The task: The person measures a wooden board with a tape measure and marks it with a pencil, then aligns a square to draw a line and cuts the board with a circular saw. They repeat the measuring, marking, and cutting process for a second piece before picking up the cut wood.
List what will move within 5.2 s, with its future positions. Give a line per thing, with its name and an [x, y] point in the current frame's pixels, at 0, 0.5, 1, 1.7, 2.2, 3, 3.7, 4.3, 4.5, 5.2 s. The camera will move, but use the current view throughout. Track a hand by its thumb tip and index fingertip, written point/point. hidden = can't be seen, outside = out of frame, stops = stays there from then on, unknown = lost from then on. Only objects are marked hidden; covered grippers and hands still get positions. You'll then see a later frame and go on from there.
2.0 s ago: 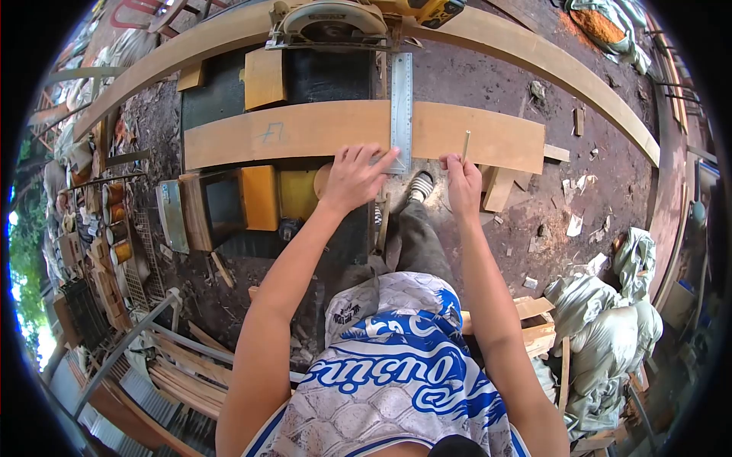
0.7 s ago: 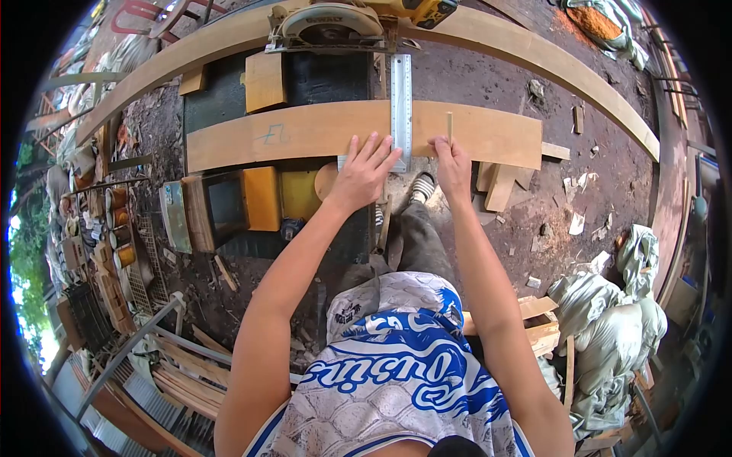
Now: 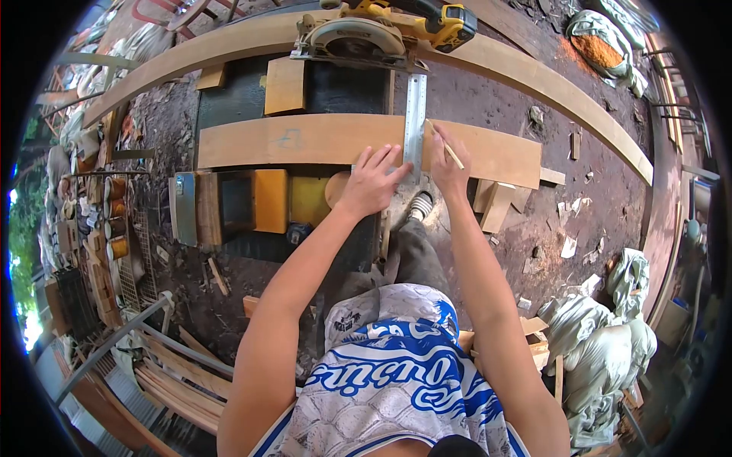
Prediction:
metal try square: [414, 137] [411, 139] [398, 161] [285, 240] [297, 216] [291, 196] stops
wooden pencil: [448, 149] [446, 163] [457, 251] [360, 192] [292, 182] [293, 172] stops
yellow cordless circular saw: [377, 34] [377, 34] [377, 34] [377, 34] [377, 34] [370, 25] [494, 225] [466, 214] [465, 213] [460, 208]
left hand: [394, 181]/[412, 161] [394, 181]/[410, 162] [390, 196]/[400, 177] [338, 252]/[322, 239] [340, 232]/[331, 225] [391, 154]/[397, 101] [370, 162]/[358, 100] [365, 160]/[349, 105] stops
right hand: [437, 134]/[435, 125] [434, 151]/[432, 144] [440, 247]/[437, 243] [339, 217]/[351, 211] [302, 174]/[307, 164] [385, 5]/outside [512, 250]/[515, 254] [481, 225]/[478, 237] [480, 225]/[476, 236] [482, 223]/[479, 229]

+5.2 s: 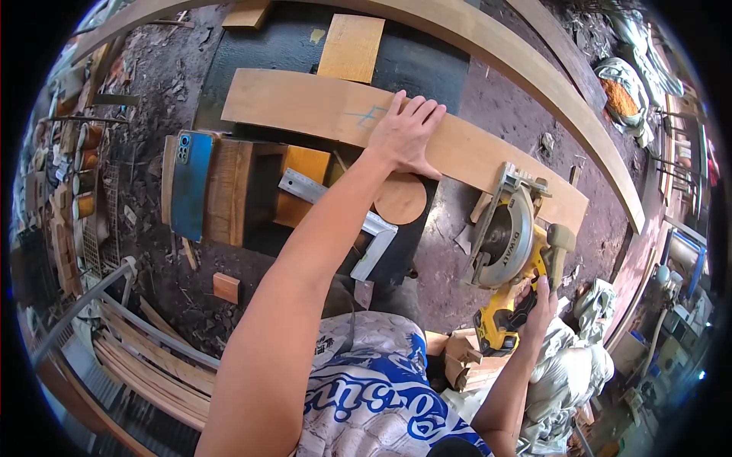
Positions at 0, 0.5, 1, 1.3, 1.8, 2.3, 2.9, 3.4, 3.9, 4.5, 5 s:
right hand: [545, 272]/[538, 275] [544, 272]/[537, 275] [543, 271]/[535, 272] [543, 272]/[535, 272] [543, 271]/[534, 273] [543, 269]/[531, 279] [542, 269]/[530, 278] [543, 268]/[531, 277] [543, 267]/[533, 276] [546, 262]/[534, 273] [549, 258]/[538, 269]

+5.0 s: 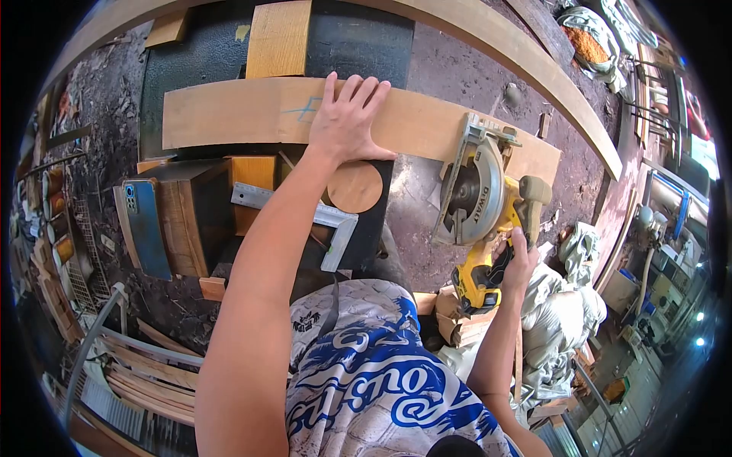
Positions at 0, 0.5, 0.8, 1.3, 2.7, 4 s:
light wooden board with blue mark: [371, 117] [371, 117] [371, 117] [370, 117] [353, 114] hidden
yellow cordless circular saw: [491, 202] [491, 196] [494, 191] [497, 185] [502, 167] [504, 152]
right hand: [519, 225]/[508, 236] [520, 219]/[511, 228] [523, 213]/[513, 225] [526, 206]/[516, 218] [533, 185]/[523, 198] [539, 165]/[530, 178]

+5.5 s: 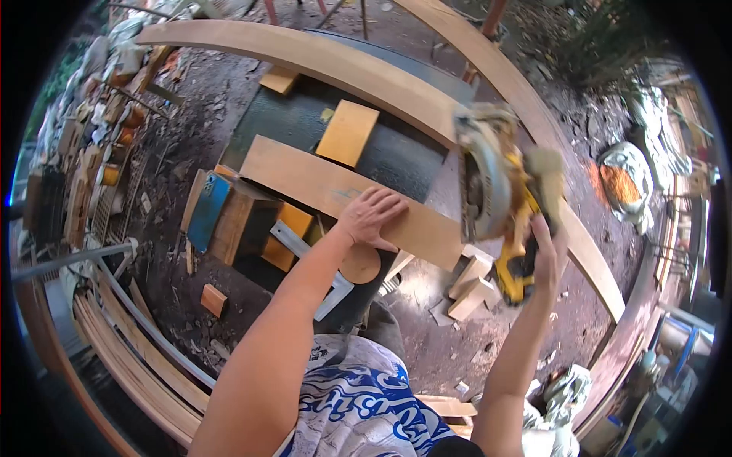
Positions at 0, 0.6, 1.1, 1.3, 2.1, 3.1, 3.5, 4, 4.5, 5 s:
yellow cordless circular saw: [503, 189] [436, 113] [431, 109] [440, 108] stops
blue tape measure with yellow blade: hidden hidden hidden hidden [289, 289] [398, 319] [412, 325] [524, 324] [479, 264] [490, 255]
left hand: [396, 246]/[405, 196] [392, 242]/[399, 199] [396, 238]/[400, 202] [376, 229]/[378, 208] [266, 322]/[272, 320] [383, 307]/[385, 290] [399, 313]/[396, 308] [299, 194]/[308, 199] [310, 338]/[307, 332] [310, 333]/[307, 326]
right hand: [536, 210]/[532, 218] [448, 84]/[457, 98] [469, 122]/[478, 111] [392, 261]/[401, 266] [287, 301]/[294, 278] [391, 325]/[399, 294] [406, 337]/[414, 292] [519, 329]/[516, 318] [473, 265]/[472, 254] [484, 258]/[485, 244]

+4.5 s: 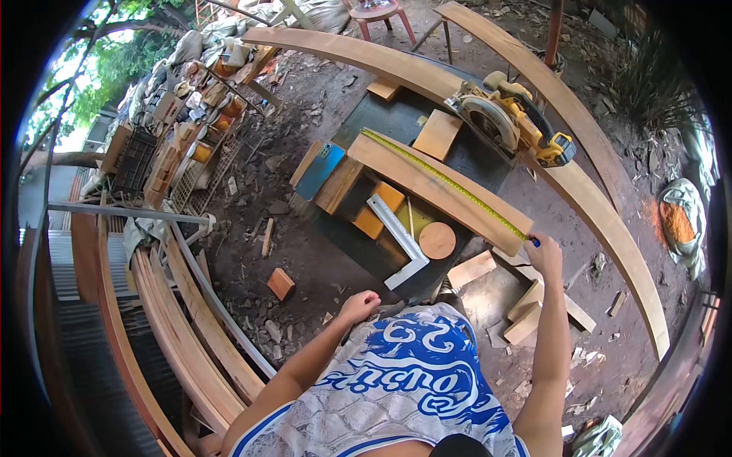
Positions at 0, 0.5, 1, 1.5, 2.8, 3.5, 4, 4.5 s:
light wooden board with blue mark: [440, 187] [440, 187] [440, 187] [440, 187] [440, 187] [474, 210] stops
blue tape measure with yellow blade: [535, 241] [545, 238] [545, 241] [543, 241] [408, 263] [381, 262] [426, 208] [426, 195]
left hand: [380, 298]/[378, 295] [381, 294]/[379, 289] [382, 297]/[379, 292] [387, 294]/[385, 289] [409, 233]/[417, 247] [402, 242]/[391, 257] [451, 210]/[434, 212] [453, 193]/[438, 195]
right hand: [530, 240]/[530, 233] [540, 239]/[541, 229] [542, 241]/[544, 231] [541, 241]/[543, 231] [510, 260]/[522, 255] [547, 262]/[549, 254] [567, 263]/[565, 257] [556, 258]/[562, 258]

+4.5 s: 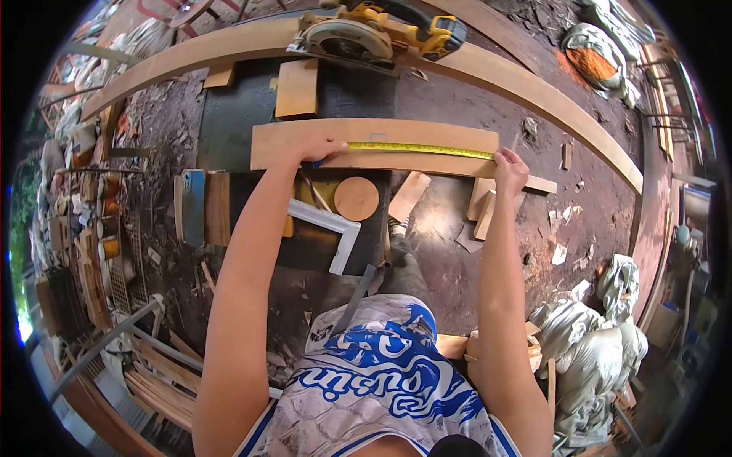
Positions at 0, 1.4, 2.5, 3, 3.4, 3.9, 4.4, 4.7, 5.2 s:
wooden pencil: [320, 199] [349, 204] [511, 153] [409, 143] [412, 147] stops
left hand: [344, 141]/[328, 152] [328, 143]/[315, 142] [326, 147]/[315, 141] [325, 148]/[311, 148] stops
right hand: [498, 150]/[503, 146] [340, 197]/[344, 194] [498, 138]/[497, 135] [394, 137]/[387, 133] [387, 142]/[381, 140] stops

